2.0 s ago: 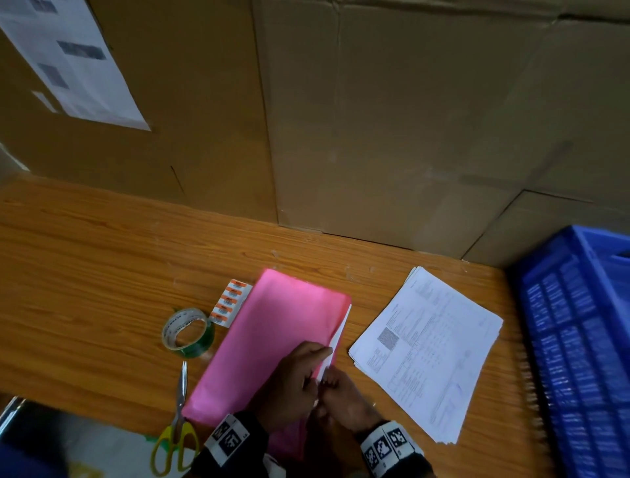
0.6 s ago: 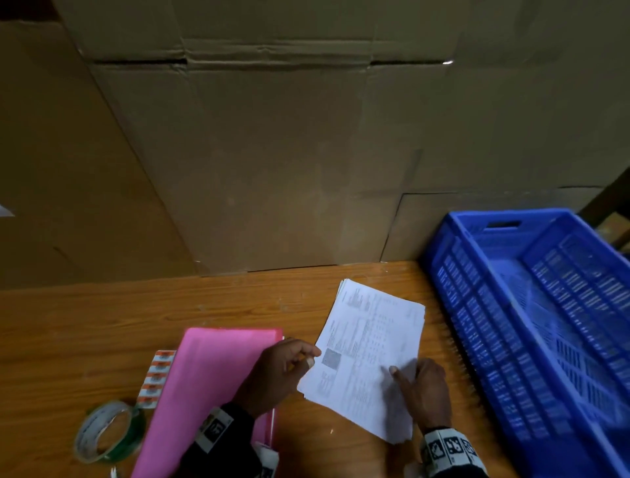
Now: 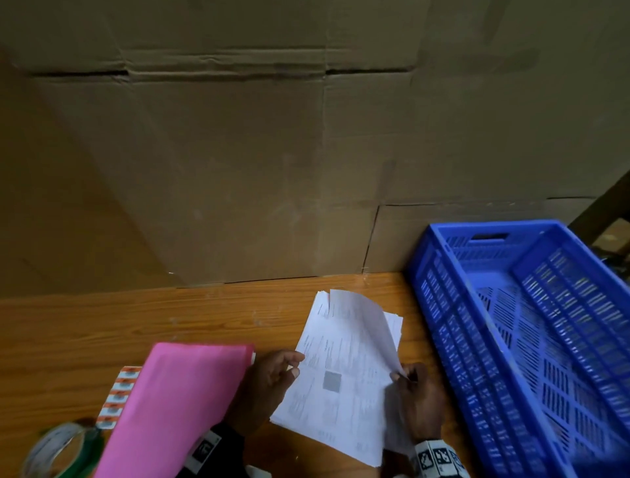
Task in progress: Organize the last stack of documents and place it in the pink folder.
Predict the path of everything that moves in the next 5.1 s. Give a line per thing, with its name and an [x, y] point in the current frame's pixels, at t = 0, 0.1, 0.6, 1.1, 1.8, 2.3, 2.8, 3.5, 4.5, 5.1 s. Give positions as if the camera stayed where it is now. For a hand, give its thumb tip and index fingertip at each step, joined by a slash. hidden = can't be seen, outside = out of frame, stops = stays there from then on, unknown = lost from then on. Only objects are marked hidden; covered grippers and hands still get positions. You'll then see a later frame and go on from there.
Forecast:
white printed sheet with QR code: [349, 370] [355, 366] [314, 364] [270, 347] [274, 341] hidden hidden hidden hidden hidden
white printed sheet with table: hidden hidden [378, 348] [358, 370] [386, 328] [298, 355] [247, 359] [258, 358] stops
stapled white document with QR code: hidden hidden hidden hidden hidden [374, 329] [344, 372] [352, 374] [351, 375] [349, 336]
left hand: [297, 370]/[306, 356] [302, 369]/[299, 341] [284, 359]/[269, 311] [237, 356]/[247, 332] [252, 344]/[263, 323] [269, 360]/[239, 305] [243, 356]/[240, 326] [247, 356]/[247, 329] [246, 358]/[252, 330] [251, 345]/[270, 326]
right hand: [395, 377]/[401, 380] [399, 368]/[403, 366] [377, 358]/[389, 376] [382, 373]/[394, 379] [441, 331]/[439, 354] [350, 347]/[353, 362] [375, 382]/[388, 384] [398, 384]/[404, 380] [394, 378]/[400, 377] [404, 328]/[406, 331]

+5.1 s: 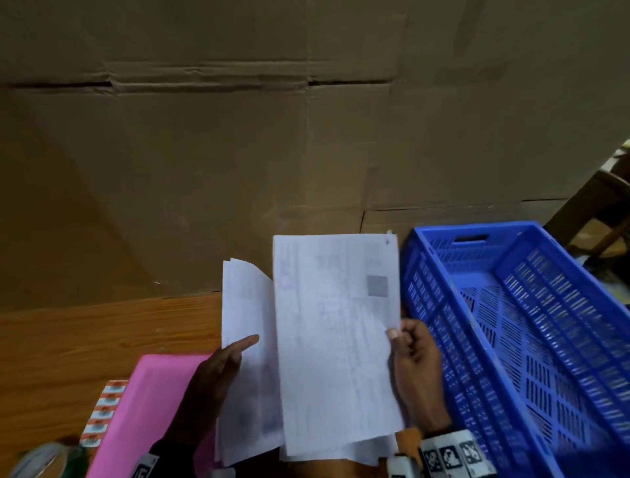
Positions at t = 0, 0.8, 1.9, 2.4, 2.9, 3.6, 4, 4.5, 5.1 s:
stapled white document with QR code: [338, 340] [237, 362] hidden hidden hidden hidden hidden hidden hidden
white printed sheet with QR code: hidden [337, 383] [298, 349] [237, 353] [232, 360] hidden hidden hidden hidden
white printed sheet with QR code: hidden hidden hidden [337, 383] [345, 370] [280, 357] [220, 371] [234, 368] hidden
white printed sheet with QR code: hidden hidden hidden hidden hidden [360, 333] [360, 333] [372, 342] [272, 363]
left hand: [240, 352]/[259, 333] [207, 368]/[200, 347] [257, 357]/[259, 344] [222, 369]/[178, 313] [209, 374]/[214, 343] [253, 368]/[243, 358] [210, 384]/[171, 330] [208, 376]/[216, 346] [242, 374]/[233, 348]
right hand: [391, 330]/[393, 333] [363, 389]/[382, 379] [349, 357]/[337, 349] [357, 398]/[384, 383] [396, 381]/[398, 383] [339, 360]/[339, 362] [364, 401]/[381, 382] [404, 366]/[409, 356] [325, 369]/[326, 374]

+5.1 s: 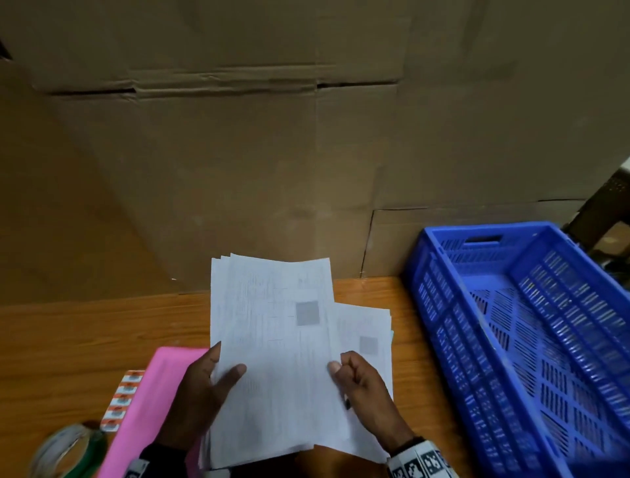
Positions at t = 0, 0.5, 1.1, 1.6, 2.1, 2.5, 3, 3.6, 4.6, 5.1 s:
white printed sheet with QR code: [279, 355] [226, 360] [240, 363] hidden hidden hidden hidden hidden hidden hidden
white printed sheet with QR code: [362, 340] [350, 372] [367, 321] [265, 345] [235, 354] [235, 358] [238, 314] hidden hidden hidden
white sheet with corner QR code: hidden hidden [343, 423] [343, 423] [346, 380] [364, 346] [309, 337] [287, 364] [243, 345] [251, 352]
white printed sheet with table: hidden hidden hidden hidden hidden hidden [368, 330] [368, 330] [352, 368] [373, 316]
left hand: [250, 364]/[242, 340] [206, 360]/[182, 316] [228, 352]/[241, 335] [243, 365]/[240, 347] [226, 364]/[197, 313] [216, 356]/[228, 335] [254, 362]/[255, 330] [261, 377]/[246, 330] [220, 364]/[221, 328] [230, 351]/[233, 328]
right hand: [331, 364]/[332, 369] [377, 386]/[395, 385] [408, 343]/[407, 328] [339, 373]/[355, 374] [386, 393]/[394, 393] [409, 361]/[406, 363] [355, 352]/[367, 364] [335, 378]/[353, 381] [396, 373]/[398, 389] [420, 338]/[417, 343]

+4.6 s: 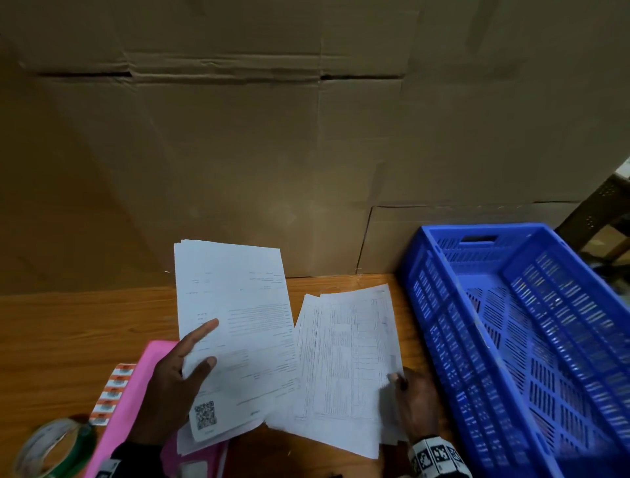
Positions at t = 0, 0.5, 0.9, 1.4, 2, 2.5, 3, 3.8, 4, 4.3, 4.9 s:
white printed sheet with table: [349, 365] [373, 314] [286, 354] [227, 353] [242, 347] hidden hidden hidden hidden hidden hidden
white printed sheet with table: hidden [343, 419] [343, 419] [347, 369] [363, 317] [271, 345] [225, 348] [242, 348] [245, 349] [252, 348] hidden
white printed sheet with QR code: hidden hidden hidden hidden [334, 418] [334, 418] [334, 418] [349, 373] [365, 365] [365, 329] [252, 355]
left hand: [216, 359]/[216, 323] [226, 346]/[230, 323] [254, 362]/[246, 338] [202, 362]/[177, 317] [222, 354]/[233, 326] [240, 361]/[236, 334] [206, 361]/[164, 304] [215, 358]/[227, 337] [218, 354]/[226, 334] [222, 351]/[237, 330] [233, 355]/[217, 321]
right hand: [391, 370]/[393, 386] [416, 336]/[413, 340] [335, 350]/[343, 361] [375, 391]/[397, 372] [407, 345]/[398, 338] [328, 358]/[335, 369] [363, 393]/[383, 379] [390, 379]/[401, 387] [410, 368]/[414, 369] [419, 339]/[422, 343] [348, 382]/[376, 366]

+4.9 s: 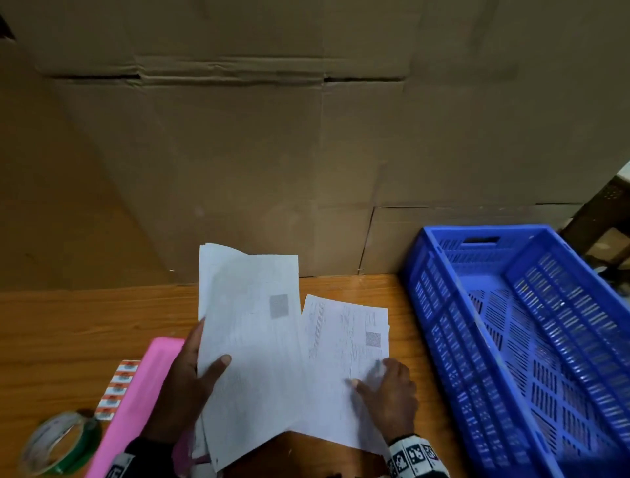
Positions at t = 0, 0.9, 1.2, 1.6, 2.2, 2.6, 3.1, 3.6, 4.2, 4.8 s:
white printed sheet with QR code: [254, 350] [236, 354] [221, 294] hidden hidden hidden hidden hidden hidden hidden
white printed sheet with QR code: [340, 370] [375, 306] [295, 329] [248, 350] [230, 357] [233, 357] [247, 355] [231, 266] [214, 265] [232, 262]
light blue handwritten sheet: hidden [324, 397] [324, 397] [324, 397] [348, 357] [354, 352] [343, 331] [259, 354] [229, 352] [246, 347]
white printed sheet with QR code: hidden [333, 425] [333, 425] [333, 425] [333, 425] [333, 425] [333, 425] [333, 425] [351, 365] [372, 306]
left hand: [236, 351]/[220, 318] [223, 343]/[232, 321] [249, 340]/[244, 319] [232, 354]/[200, 301] [221, 362]/[189, 306] [221, 362]/[200, 309] [231, 348]/[234, 319] [242, 358]/[236, 342] [224, 358]/[188, 304] [234, 348]/[241, 323]
right hand: [349, 381]/[377, 365] [407, 336]/[404, 325] [340, 345]/[337, 332] [343, 379]/[371, 369] [373, 387]/[391, 365] [384, 381]/[390, 380] [380, 346]/[373, 335] [322, 358]/[326, 361] [376, 384]/[395, 375] [403, 332]/[405, 321]

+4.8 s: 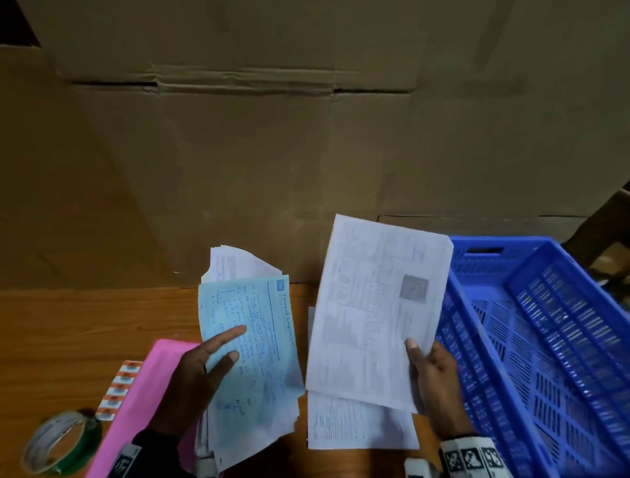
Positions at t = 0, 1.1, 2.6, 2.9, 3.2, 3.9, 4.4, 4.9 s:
light blue handwritten sheet: [251, 350] [180, 310] [182, 303] hidden hidden hidden hidden hidden
white printed sheet with QR code: [377, 313] [242, 353] [237, 362] [252, 356] [259, 350] [214, 283] [201, 290] [207, 294]
white invoice with barcode: [356, 424] [356, 424] [343, 384] [358, 375] [404, 299] [258, 348] [252, 351] [256, 357]
white invoice with barcode: hidden hidden hidden hidden [358, 424] [358, 424] [352, 378] [351, 381]
left hand: [237, 351]/[245, 327] [225, 358]/[217, 335] [231, 364]/[203, 310] [231, 362]/[238, 328] [235, 354]/[241, 326] [234, 353]/[236, 335] [222, 357]/[225, 334] [226, 355]/[225, 337]
right hand: [406, 341]/[408, 329] [372, 404]/[403, 382] [393, 393]/[405, 392] [402, 389]/[414, 389] [435, 348]/[433, 341] [338, 381]/[372, 369] [392, 402]/[396, 394] [376, 392]/[393, 383]

